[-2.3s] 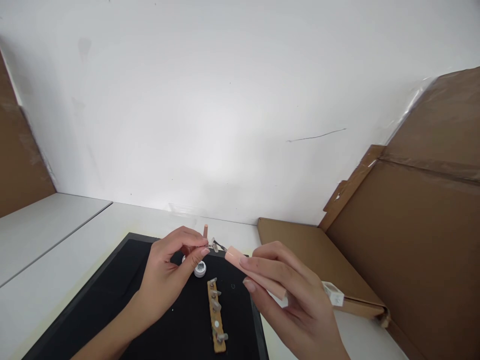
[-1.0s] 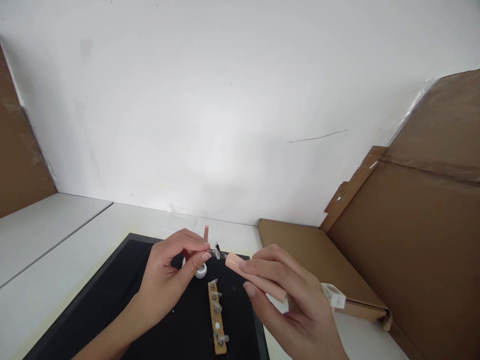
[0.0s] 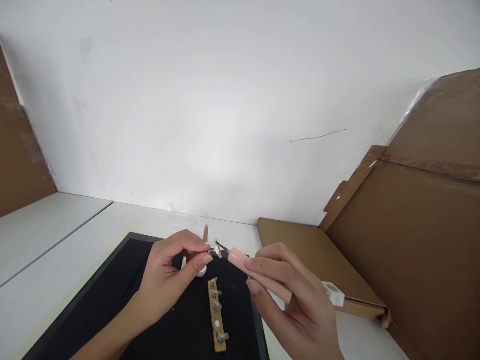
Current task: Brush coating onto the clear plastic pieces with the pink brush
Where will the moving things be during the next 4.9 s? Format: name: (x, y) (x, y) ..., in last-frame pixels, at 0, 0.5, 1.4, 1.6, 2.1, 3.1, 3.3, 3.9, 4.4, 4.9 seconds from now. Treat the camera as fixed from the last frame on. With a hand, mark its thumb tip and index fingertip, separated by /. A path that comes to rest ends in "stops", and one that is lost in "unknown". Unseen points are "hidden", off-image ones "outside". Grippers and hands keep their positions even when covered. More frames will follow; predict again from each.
pink-handled brush: (256, 273) (255, 278) (256, 275) (255, 280) (256, 286) (255, 273) (255, 272) (252, 282) (259, 267) (255, 279)
left hand: (207, 251)/(210, 254) (207, 250)/(211, 253) (205, 250)/(212, 252) (203, 247)/(210, 248) (203, 241)/(211, 245) (209, 243)/(212, 251) (209, 243)/(212, 252) (212, 240)/(215, 250) (209, 248)/(214, 257) (207, 244)/(214, 251)
right hand: (255, 274)/(239, 264) (256, 277)/(237, 271) (257, 274)/(239, 271) (254, 278)/(238, 274) (248, 284)/(241, 277) (247, 271)/(240, 258) (249, 269)/(242, 259) (245, 281)/(237, 272) (254, 266)/(245, 258) (251, 276)/(239, 269)

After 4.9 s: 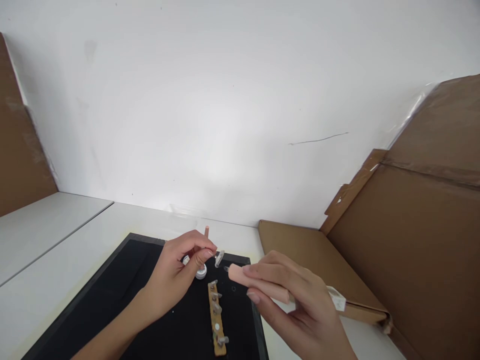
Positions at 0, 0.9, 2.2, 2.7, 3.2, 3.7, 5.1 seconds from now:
pink-handled brush: (257, 283) (258, 273) (256, 277) (257, 274) (258, 271) (264, 282) (264, 276)
clear nail tip on metal stand: (218, 258) (224, 266) (225, 266) (225, 269) (225, 270) (222, 266) (221, 273)
left hand: (209, 247)/(216, 254) (212, 257)/(220, 267) (214, 260)/(223, 268) (215, 261)/(223, 269) (215, 262)/(224, 271) (212, 258)/(220, 266) (210, 259)/(218, 267)
right hand: (252, 280)/(241, 273) (253, 270)/(244, 262) (251, 273)/(243, 270) (253, 271)/(244, 266) (251, 268)/(243, 262) (257, 276)/(251, 274) (257, 271)/(252, 266)

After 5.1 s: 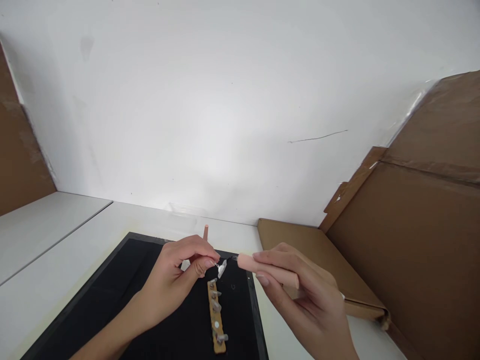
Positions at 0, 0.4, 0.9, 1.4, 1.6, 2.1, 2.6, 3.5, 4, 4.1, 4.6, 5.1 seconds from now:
pink-handled brush: (265, 270) (268, 266) (253, 269) (253, 263) (256, 262) (260, 264) (262, 265) (252, 269) stops
clear nail tip on metal stand: (221, 268) (216, 261) (214, 246) (211, 243) (212, 246) (212, 242) (215, 241) stops
left hand: (210, 254)/(219, 263) (213, 247)/(216, 258) (212, 232)/(211, 257) (216, 237)/(218, 249) (218, 243)/(221, 246) (218, 244)/(221, 247) (215, 239)/(215, 255) (220, 241)/(218, 264) (218, 238)/(217, 259) stops
right hand: (258, 265)/(253, 261) (262, 267)/(253, 254) (253, 273)/(235, 261) (254, 266)/(236, 256) (256, 265)/(237, 253) (257, 262)/(239, 248) (257, 262)/(241, 251) (253, 269)/(232, 263) (250, 272)/(228, 262) (250, 272)/(228, 262) (252, 274)/(229, 266) (252, 273)/(232, 264)

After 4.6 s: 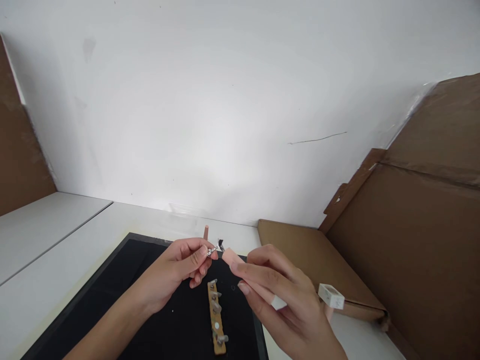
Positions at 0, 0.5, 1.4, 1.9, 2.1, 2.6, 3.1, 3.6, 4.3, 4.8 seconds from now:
pink-handled brush: (248, 275) (249, 275) (253, 277) (258, 284) (267, 275) (263, 287) (264, 272) (261, 283) (267, 278) (268, 279)
clear nail tip on metal stand: (215, 249) (214, 248) (216, 252) (217, 251) (218, 256) (222, 266) (224, 273) (224, 266) (224, 270) (224, 271)
left hand: (214, 244)/(214, 265) (213, 242)/(214, 264) (215, 246)/(214, 266) (214, 247)/(214, 266) (218, 257)/(218, 268) (223, 269)/(225, 273) (221, 272)/(224, 279) (217, 265)/(223, 272) (218, 268)/(223, 273) (217, 269)/(225, 275)
right hand: (247, 279)/(225, 272) (248, 278)/(228, 270) (251, 279)/(236, 273) (255, 281)/(241, 280) (259, 268)/(253, 265) (255, 283)/(247, 285) (256, 264)/(251, 267) (251, 279)/(246, 283) (256, 272)/(252, 274) (257, 273)/(253, 277)

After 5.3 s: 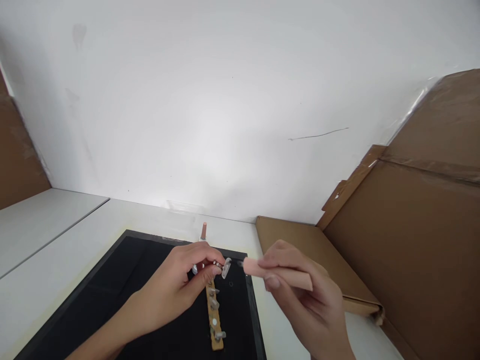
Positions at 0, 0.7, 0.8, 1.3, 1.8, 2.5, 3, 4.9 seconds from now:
pink-handled brush: (275, 273) (268, 281) (270, 269) (269, 274) (269, 279) (277, 273) (295, 261) (273, 293)
clear nail tip on metal stand: (225, 267) (226, 266) (226, 268) (227, 266) (227, 267) (226, 269) (225, 263) (218, 321)
left hand: (217, 263)/(225, 269) (218, 264)/(226, 270) (217, 266)/(226, 272) (218, 264)/(226, 270) (218, 264)/(227, 269) (217, 265)/(226, 271) (222, 265)/(230, 269) (202, 316)/(199, 330)
right hand: (262, 267)/(259, 269) (254, 273)/(253, 280) (258, 262)/(255, 266) (257, 268)/(253, 271) (256, 273)/(254, 278) (264, 265)/(261, 269) (281, 254)/(277, 255) (277, 280)/(269, 273)

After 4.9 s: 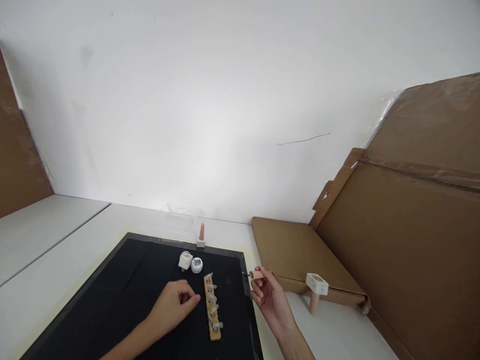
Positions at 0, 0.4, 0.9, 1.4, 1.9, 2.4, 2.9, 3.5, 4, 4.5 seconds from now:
pink-handled brush: (257, 275) (257, 278) (257, 281) (247, 257) (222, 257) (215, 257) (209, 254) (217, 242) (222, 232) (212, 232)
square white polish bottle: (185, 260) (185, 262) (180, 258) (187, 224) (188, 220) (190, 218) stops
left hand: (197, 294)/(195, 306) (184, 268)/(186, 256) (180, 254)/(178, 248) (183, 210)/(190, 219) (181, 213)/(187, 224) (184, 211)/(185, 224) (186, 211)/(187, 221) (188, 213)/(189, 217) (189, 214)/(192, 216) (188, 214)/(194, 214)
right hand: (260, 264)/(254, 259) (258, 267)/(251, 262) (256, 268)/(249, 264) (242, 248)/(241, 258) (219, 256)/(209, 239) (216, 255)/(202, 244) (211, 252)/(195, 238) (214, 239)/(206, 233) (219, 225)/(211, 228) (217, 223)/(209, 229)

